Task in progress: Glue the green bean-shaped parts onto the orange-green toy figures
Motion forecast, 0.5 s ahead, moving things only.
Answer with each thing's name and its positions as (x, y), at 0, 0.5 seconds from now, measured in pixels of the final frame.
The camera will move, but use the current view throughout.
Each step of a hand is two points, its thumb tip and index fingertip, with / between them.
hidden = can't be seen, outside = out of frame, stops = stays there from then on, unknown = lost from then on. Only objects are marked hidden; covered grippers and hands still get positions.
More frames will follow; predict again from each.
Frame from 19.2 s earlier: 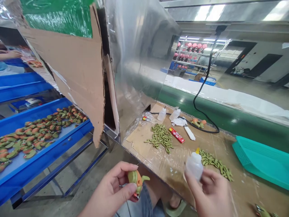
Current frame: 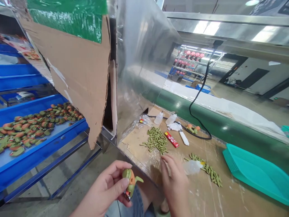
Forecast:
left hand: (131, 177)/(131, 168) (128, 172)/(129, 166)
right hand: (165, 163)/(164, 159) (153, 152)/(150, 152)

